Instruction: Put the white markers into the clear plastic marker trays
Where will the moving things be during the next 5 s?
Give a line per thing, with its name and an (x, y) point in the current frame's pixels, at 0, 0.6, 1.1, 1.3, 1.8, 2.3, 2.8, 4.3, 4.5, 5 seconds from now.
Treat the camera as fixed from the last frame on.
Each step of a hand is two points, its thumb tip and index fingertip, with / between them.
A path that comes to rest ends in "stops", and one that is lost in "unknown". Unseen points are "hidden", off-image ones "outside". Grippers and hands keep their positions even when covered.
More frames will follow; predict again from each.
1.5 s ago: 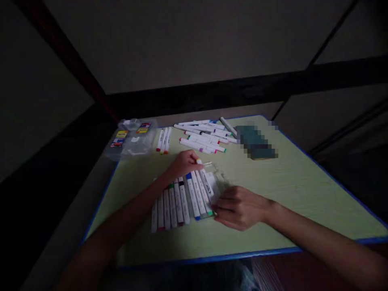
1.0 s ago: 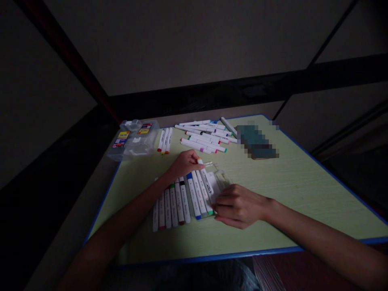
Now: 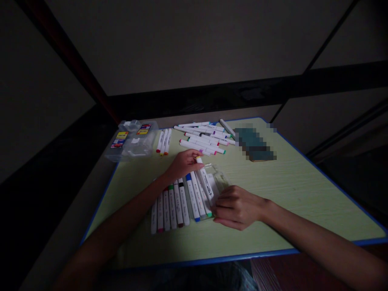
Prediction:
white marker with yellow ends: (206, 181) (204, 176) (203, 173) (203, 173) (204, 173) (205, 176) (207, 176) (211, 168) stops
left hand: (203, 167)/(202, 158) (201, 160)/(201, 152) (198, 156)/(198, 148) (198, 156)/(197, 148) (198, 155)/(198, 146) (202, 156)/(202, 146) (205, 154)/(202, 139) (216, 185)/(215, 179) (216, 181)/(215, 176) (217, 180)/(215, 175)
right hand: (216, 221)/(220, 217) (215, 214)/(214, 210) (215, 208)/(211, 202) (216, 207)/(211, 202) (216, 207)/(211, 204) (214, 214)/(205, 203) (213, 215)/(208, 204) (214, 206)/(209, 197) (214, 203)/(208, 193) (213, 202)/(207, 192)

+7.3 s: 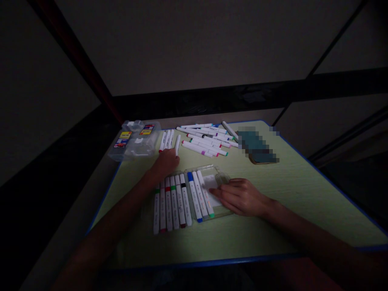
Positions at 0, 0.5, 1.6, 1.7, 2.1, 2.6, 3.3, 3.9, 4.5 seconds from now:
white marker with yellow ends: (177, 148) (176, 145) (173, 143) stops
left hand: (175, 157)/(175, 158) (176, 154)/(174, 151) (175, 152)/(173, 148) (175, 151)/(173, 148) (175, 151)/(173, 147) (187, 152)/(191, 146) (188, 156)/(194, 151) (187, 155)/(192, 155) (187, 155)/(189, 157)

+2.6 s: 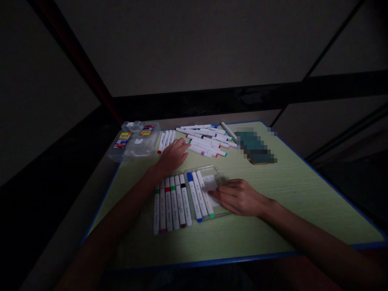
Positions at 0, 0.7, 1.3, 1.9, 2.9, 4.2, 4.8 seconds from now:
white marker with purple band: (198, 151) (197, 153) (197, 155) (195, 158) (196, 150) (202, 145) (212, 154)
left hand: (186, 153)/(190, 147) (187, 157)/(194, 152) (187, 156)/(191, 156) (187, 156)/(188, 157) (188, 152)/(192, 151) (202, 153)/(205, 144) (214, 166)/(216, 153)
right hand: (218, 198)/(208, 194) (218, 198)/(208, 195) (218, 199)/(209, 196) (218, 199)/(209, 196) (218, 200)/(208, 196) (220, 191)/(213, 189) (217, 187)/(215, 185)

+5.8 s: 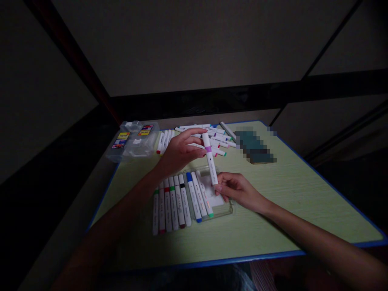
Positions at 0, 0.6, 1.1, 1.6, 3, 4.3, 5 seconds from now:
white marker with purple band: (210, 159) (207, 165) (209, 169) (209, 173) (209, 184) (209, 191) (210, 192)
left hand: (207, 154)/(207, 134) (206, 150)/(200, 140) (205, 153)/(200, 144) (204, 149)/(201, 153) (202, 162)/(200, 164) (202, 169)/(201, 170) (204, 170)/(201, 171)
right hand: (214, 188)/(217, 192) (213, 191)/(215, 196) (215, 198)/(223, 200) (218, 206)/(215, 204) (217, 211)/(217, 211) (216, 218)/(219, 214) (220, 215)/(212, 208)

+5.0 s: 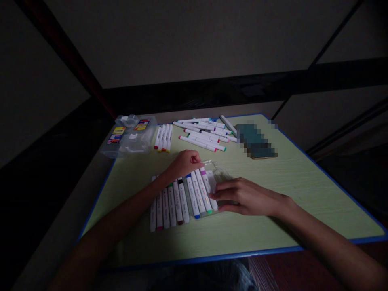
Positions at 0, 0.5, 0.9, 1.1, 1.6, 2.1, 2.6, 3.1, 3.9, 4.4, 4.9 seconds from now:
right hand: (218, 212)/(210, 203) (218, 210)/(211, 205) (223, 224)/(210, 204) (222, 221)/(209, 202) (221, 220)/(209, 203) (220, 220)/(209, 204) (218, 212)/(209, 204) stops

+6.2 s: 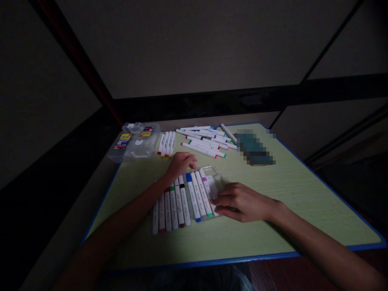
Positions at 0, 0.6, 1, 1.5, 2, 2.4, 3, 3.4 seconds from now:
left hand: (194, 158)/(197, 163) (195, 158)/(197, 164) (195, 159)/(197, 165) (195, 158)/(197, 164) (194, 157)/(197, 161) (185, 144)/(188, 149) (182, 144)/(185, 148) (184, 149)/(185, 152)
right hand: (218, 214)/(211, 209) (218, 213)/(211, 209) (218, 214)/(213, 209) (217, 213)/(212, 209) (221, 187)/(216, 189) (226, 169)/(223, 173) (224, 167)/(220, 156) (224, 168)/(219, 156)

